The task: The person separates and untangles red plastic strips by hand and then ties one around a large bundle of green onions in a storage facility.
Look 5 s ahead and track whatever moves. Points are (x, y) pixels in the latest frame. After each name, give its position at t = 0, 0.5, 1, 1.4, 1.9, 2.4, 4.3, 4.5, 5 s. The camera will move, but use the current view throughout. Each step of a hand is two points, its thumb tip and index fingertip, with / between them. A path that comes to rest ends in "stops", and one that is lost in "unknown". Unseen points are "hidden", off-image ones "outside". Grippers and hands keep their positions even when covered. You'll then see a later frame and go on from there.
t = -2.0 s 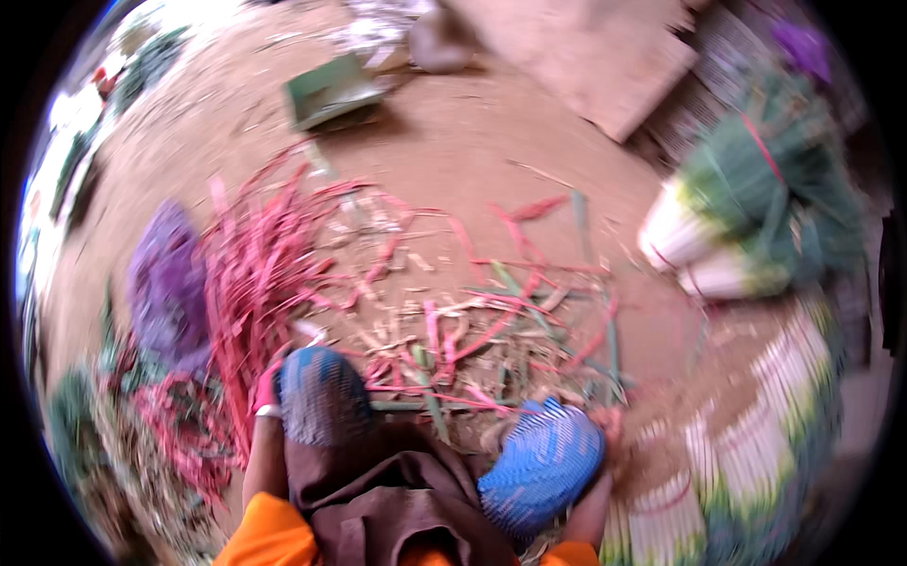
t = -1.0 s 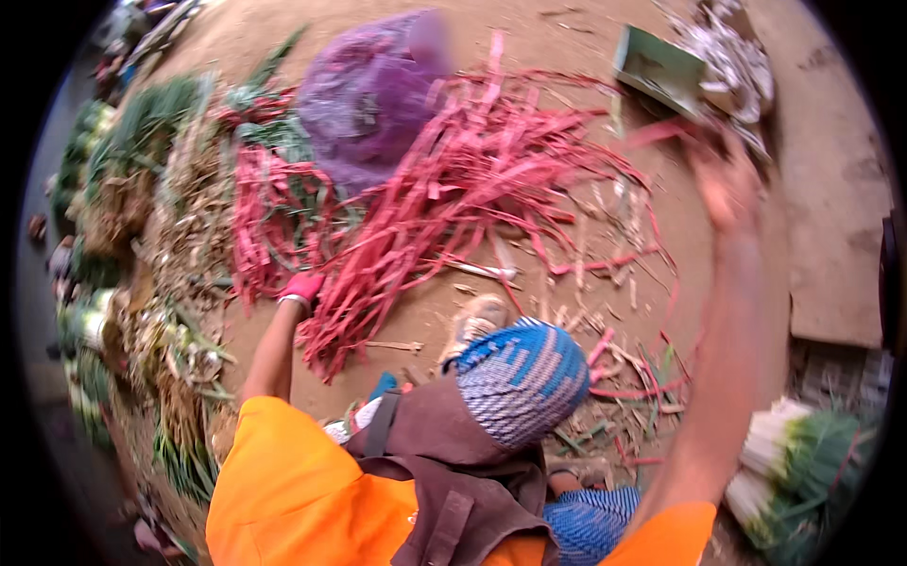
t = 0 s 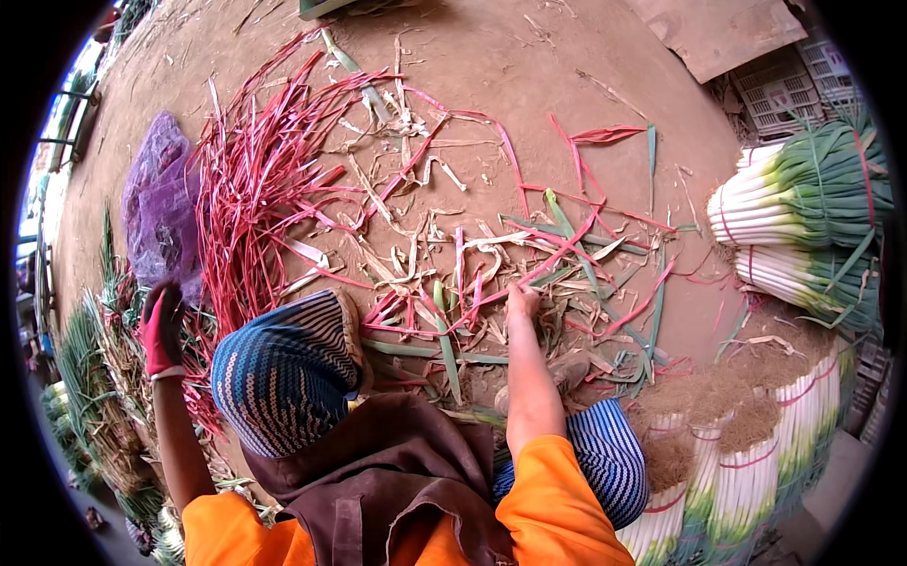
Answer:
red plastic strip: (546, 265) (484, 218) (472, 281) (463, 276) (353, 306) (322, 296) (526, 298) (533, 294) (533, 301)
short pinkish-red plastic strip: (459, 260) (459, 260) (459, 260) (459, 260) (459, 260) (459, 260) (561, 240) (550, 232) (546, 247)
left hand: (160, 293)/(165, 281) (443, 226)/(458, 236) (351, 147)/(371, 153) (248, 108)/(272, 119) (289, 128)/(310, 166) (322, 146)/(349, 193) (524, 263)/(537, 314) (521, 243)/(541, 297) (517, 293)/(526, 291)
right hand: (510, 280)/(510, 288) (420, 271)/(408, 276) (583, 325)/(579, 330) (627, 340)/(628, 350) (526, 316)/(534, 310) (494, 273)/(502, 276) (554, 283)/(549, 264) (567, 293)/(564, 271) (564, 296)/(572, 260)

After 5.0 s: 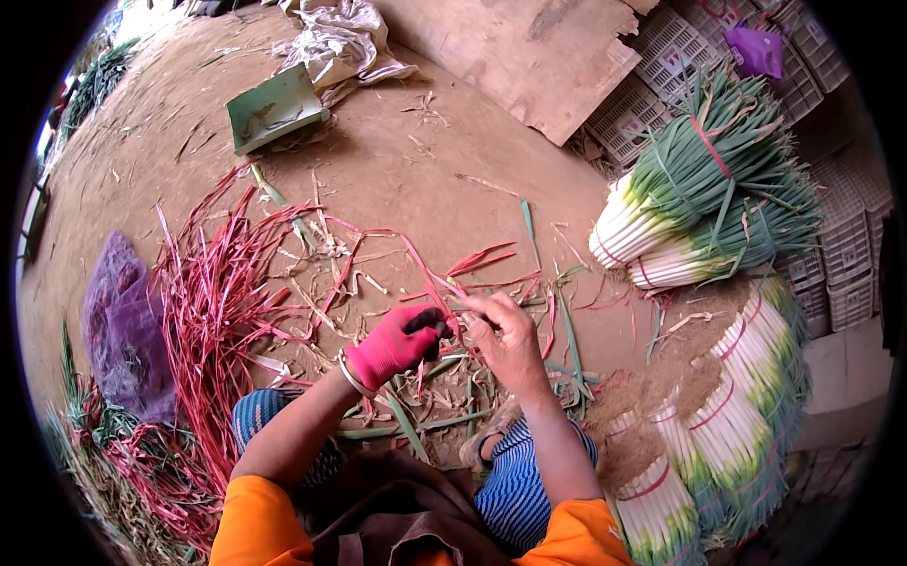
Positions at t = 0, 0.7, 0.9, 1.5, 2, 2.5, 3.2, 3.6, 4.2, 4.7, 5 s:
red plastic strip: (451, 328) (425, 352) (417, 360) (457, 348) (446, 318) (448, 344) hidden hidden (395, 338) (434, 341) (440, 340)
short pinkish-red plastic strip: (458, 311) (428, 309) (422, 311) (444, 346) (452, 327) hidden hidden hidden hidden (428, 323) (428, 320)
left hand: (442, 332)/(448, 332) (443, 310)/(449, 304) (434, 293)/(448, 290) (441, 348)/(455, 342) (450, 326)/(455, 329) (445, 341)/(458, 331) (406, 340)/(400, 343) (408, 338)/(406, 348) (399, 334)/(402, 350) (432, 326)/(435, 337) (440, 324)/(442, 327)
right hand: (468, 321)/(468, 301) (456, 331)/(449, 325) (453, 336)/(446, 328) (456, 322)/(463, 307) (449, 341)/(456, 332) (457, 336)/(442, 311) (430, 351)/(426, 342) (430, 352)/(426, 346) (422, 340)/(417, 334) (487, 316)/(465, 329) (464, 325)/(454, 343)

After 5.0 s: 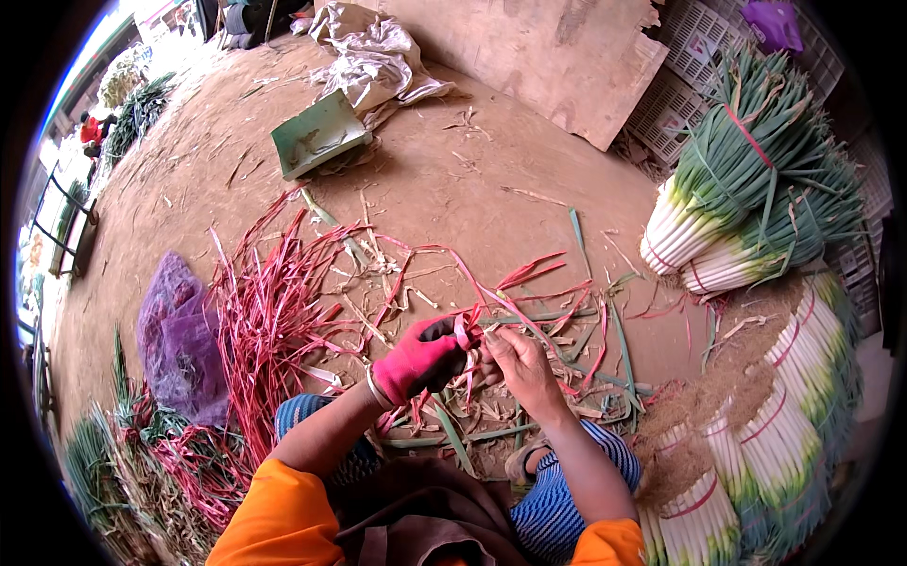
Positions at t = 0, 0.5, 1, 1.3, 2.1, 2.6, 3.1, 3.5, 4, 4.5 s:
red plastic strip: (471, 351) (451, 320) (449, 323) (449, 329) (411, 378) (434, 429) (301, 417) (283, 364) hidden hidden
short pinkish-red plastic strip: (463, 333) (447, 329) (492, 313) (526, 307) (591, 376) (529, 366) (466, 352) (306, 195) hidden hidden
long red plastic strip: (465, 269) (465, 269) (465, 269) (465, 269) (465, 269) (465, 269) (465, 269) (465, 269) (465, 269) (483, 286)
left hand: (470, 335)/(474, 338) (451, 334)/(461, 328) (440, 325)/(450, 324) (429, 320)/(443, 314) (267, 358)/(274, 348) (279, 435)/(289, 426) (235, 463)/(233, 462) (270, 497)/(265, 499) (232, 466)/(228, 458) (312, 349)/(323, 349)
right hand: (492, 336)/(485, 355) (465, 334)/(472, 359) (539, 298)/(526, 323) (584, 287)/(576, 312) (626, 331)/(627, 350) (642, 431)/(631, 438) (599, 253)/(594, 256) (279, 226)/(282, 217) (466, 309)/(465, 307) (485, 298)/(490, 295)

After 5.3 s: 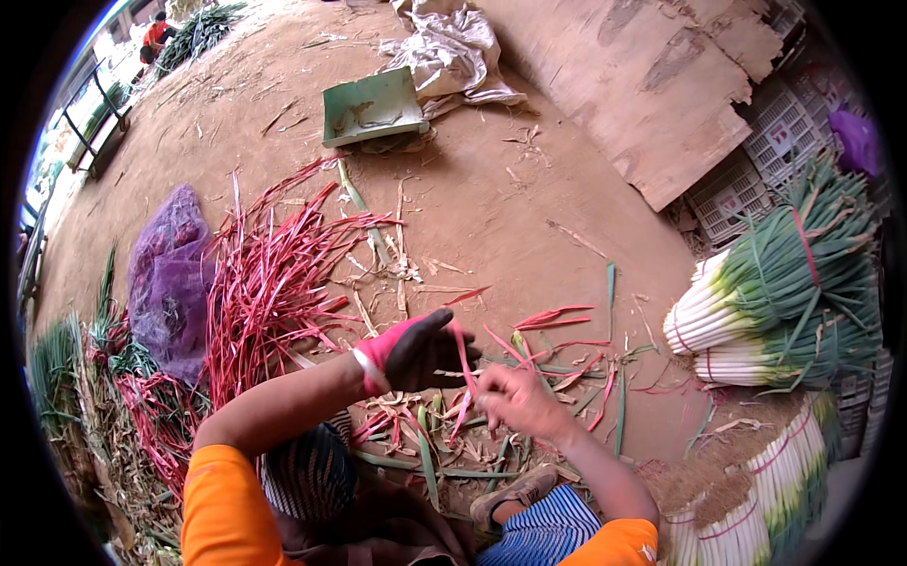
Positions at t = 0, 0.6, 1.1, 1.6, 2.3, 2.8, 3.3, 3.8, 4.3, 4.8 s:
long red plastic strip: (462, 354) (507, 416) (470, 407) (440, 457) (434, 444) (464, 381) (498, 389) (451, 519) (458, 513) (471, 498)
left hand: (440, 313)/(467, 337) (487, 443)/(489, 456) (446, 386)/(476, 404) (448, 370)/(435, 397) (457, 361)/(451, 384) (428, 330)/(446, 356) (429, 348)/(420, 390) (429, 474)/(405, 501) (382, 497)/(359, 510) (409, 447)/(395, 469)
right hand: (483, 396)/(486, 397) (552, 441)/(557, 415) (488, 457)/(487, 449) (467, 453)/(459, 463) (475, 440)/(467, 457) (524, 448)/(511, 463) (631, 406)/(611, 440) (509, 494)/(510, 525) (517, 512)/(519, 533) (568, 467)/(558, 491)

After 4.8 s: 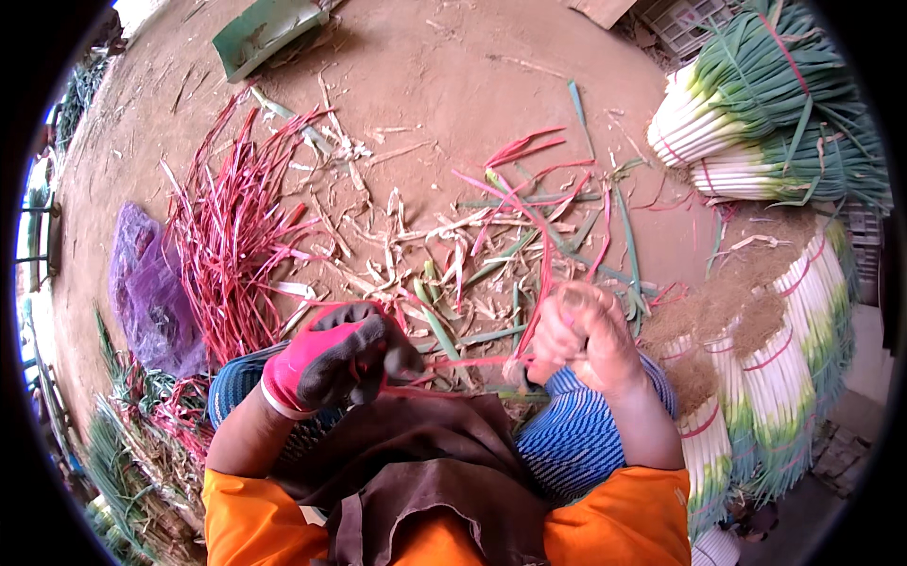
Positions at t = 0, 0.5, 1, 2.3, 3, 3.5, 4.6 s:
long red plastic strip: (475, 364) (483, 255) (519, 257) (409, 237) (399, 255) (410, 227) (366, 210)
left hand: (373, 319)/(372, 355) (359, 236)/(374, 233) (491, 301)/(500, 268) (303, 165)/(327, 166) (343, 158)/(362, 165) (302, 144)/(323, 140) (216, 148)/(243, 114)
right hand: (580, 292)/(578, 329) (623, 226)/(617, 250) (607, 191)/(592, 203) (510, 211)/(499, 232) (424, 253)/(423, 203) (451, 250)/(435, 273) (454, 257)/(444, 273)

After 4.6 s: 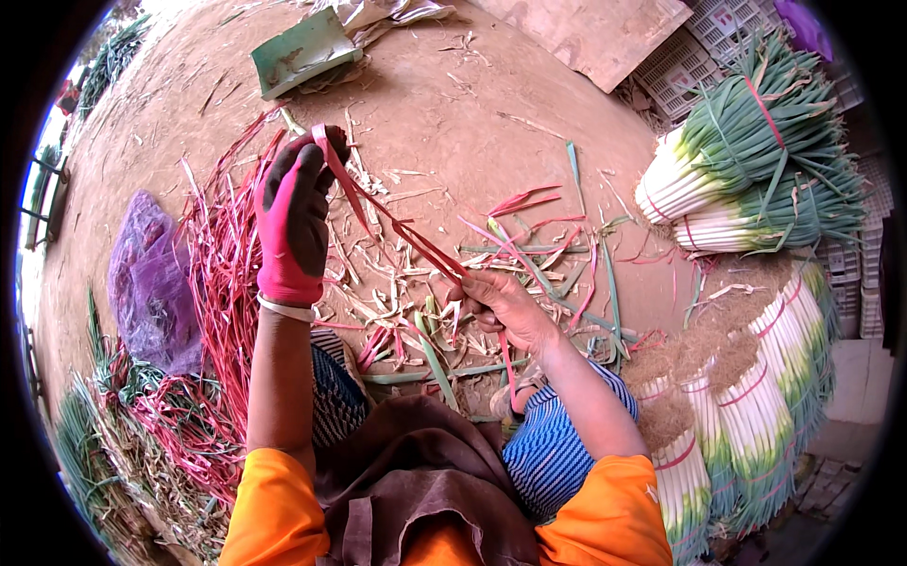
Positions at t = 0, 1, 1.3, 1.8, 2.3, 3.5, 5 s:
long red plastic strip: (408, 233) (439, 244) (447, 244) (477, 246) (489, 249) (427, 292) (406, 307)
thin red plastic strip: (591, 287) (591, 287) (591, 287) (591, 287) (591, 287) (591, 287) (610, 261)
left hand: (299, 156)/(321, 134) (421, 203)/(442, 203) (437, 219)/(455, 221) (458, 239)/(467, 250) (480, 250)/(491, 272) (412, 195)/(428, 205) (369, 216)/(376, 237)
right hand: (468, 283)/(457, 296) (466, 254)/(465, 244) (457, 254)/(454, 251) (510, 229)/(496, 232) (532, 222)/(521, 223) (443, 281)/(426, 275) (606, 282)/(608, 277)

